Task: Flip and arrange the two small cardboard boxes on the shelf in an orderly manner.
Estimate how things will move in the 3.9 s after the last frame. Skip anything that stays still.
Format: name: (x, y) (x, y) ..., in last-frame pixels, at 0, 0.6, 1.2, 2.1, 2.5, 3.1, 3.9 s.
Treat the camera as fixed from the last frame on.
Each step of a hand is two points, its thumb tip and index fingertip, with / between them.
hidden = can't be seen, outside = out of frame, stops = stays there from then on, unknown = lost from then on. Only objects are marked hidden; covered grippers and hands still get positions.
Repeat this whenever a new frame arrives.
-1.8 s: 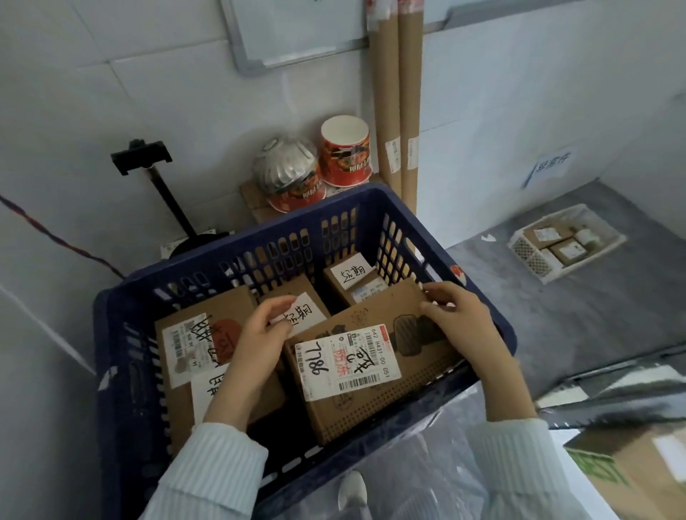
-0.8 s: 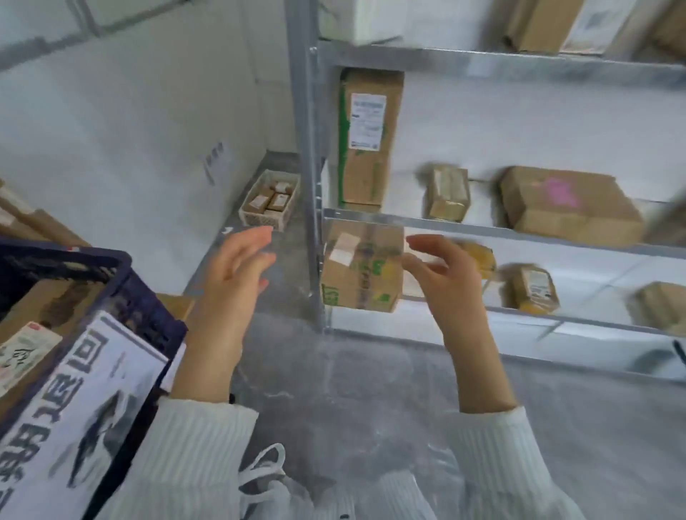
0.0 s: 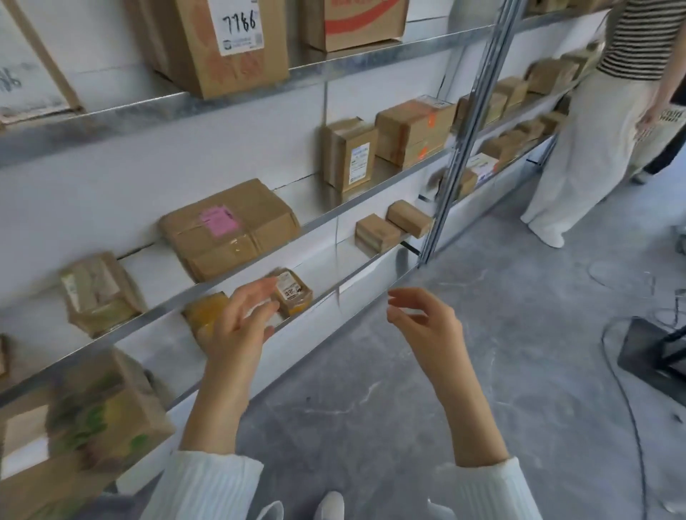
small cardboard box with large white shipping label: (377, 233) (377, 233) (377, 233) (375, 231) (364, 238) (356, 235) (359, 234)
left hand: (272, 299)/(279, 280) (384, 205)/(393, 194) (436, 182)/(442, 172) (412, 216)/(406, 213) (402, 227)/(393, 222) (397, 232)/(382, 224) (380, 233)/(380, 233)
right hand: (391, 307)/(387, 293) (468, 224)/(469, 215) (507, 176)/(503, 173) (448, 214)/(444, 214) (428, 231)/(424, 230) (400, 240)/(396, 242) (389, 238)/(391, 234)

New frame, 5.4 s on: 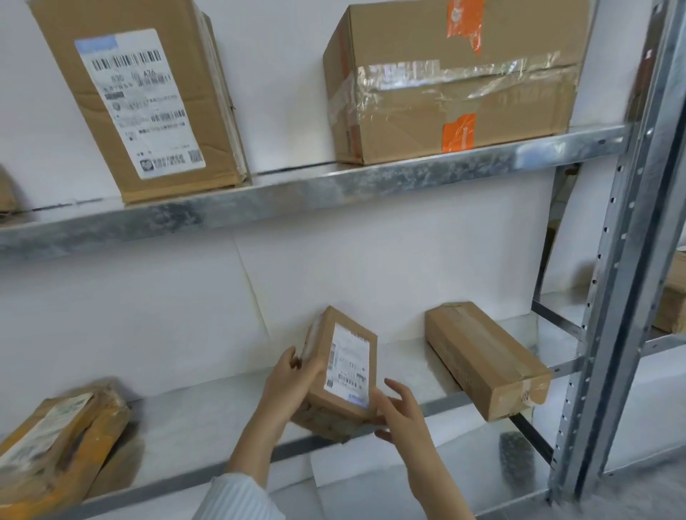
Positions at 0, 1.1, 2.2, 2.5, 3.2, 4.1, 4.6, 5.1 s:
small cardboard box with large white shipping label: (337, 372) (330, 392) (308, 379) (317, 381) (325, 381) (322, 385) stops
left hand: (326, 357)/(314, 348) (267, 349)/(274, 343) (273, 393)/(279, 382) (273, 384)/(289, 388) (287, 407)/(298, 399) (280, 410)/(292, 408) (287, 404)/(291, 403) (302, 384)/(294, 358)
right hand: (369, 388)/(380, 380) (377, 368)/(364, 385) (336, 375)/(333, 361) (347, 373)/(345, 359) (357, 369)/(347, 359) (353, 370)/(335, 367) (354, 367)/(340, 364) (435, 342)/(423, 333)

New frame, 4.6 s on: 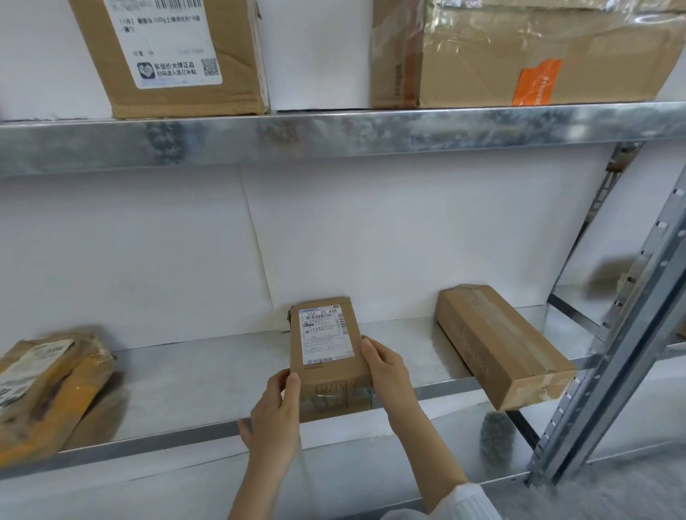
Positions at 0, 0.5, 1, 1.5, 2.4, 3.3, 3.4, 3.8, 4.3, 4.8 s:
narrow taped cardboard box with thin labels: (504, 345) (504, 345) (491, 342) (490, 340) (507, 328) (505, 333) (505, 334) (499, 333) (515, 326) (510, 329)
left hand: (290, 370)/(292, 368) (309, 351)/(303, 323) (391, 348)/(405, 325) (445, 363)/(460, 347) (483, 376)/(487, 369) (527, 351)/(513, 370) (518, 351)/(512, 369) (494, 377)/(507, 379) (500, 373)/(504, 364) (498, 324)/(497, 333)
right hand: (365, 339)/(349, 333) (462, 322)/(447, 310) (487, 353)/(526, 325) (488, 361)/(529, 323) (527, 335)/(538, 332) (549, 333)/(544, 340) (548, 325)/(560, 314) (510, 327)/(524, 305) (553, 325)/(551, 312) (566, 328)/(540, 330)

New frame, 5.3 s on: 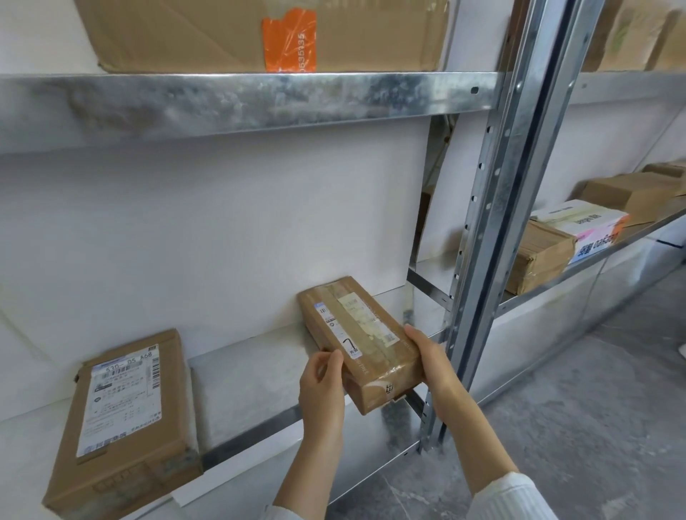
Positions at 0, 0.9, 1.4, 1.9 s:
narrow taped cardboard box with thin labels: (359, 342) (359, 342) (360, 302) (345, 286)
left hand: (338, 352)/(345, 358) (343, 350)/(325, 340) (363, 344)/(323, 300) (341, 336)/(303, 289)
right hand: (404, 324)/(390, 339) (403, 330)/(396, 343) (408, 329)/(391, 313) (386, 321)/(362, 304)

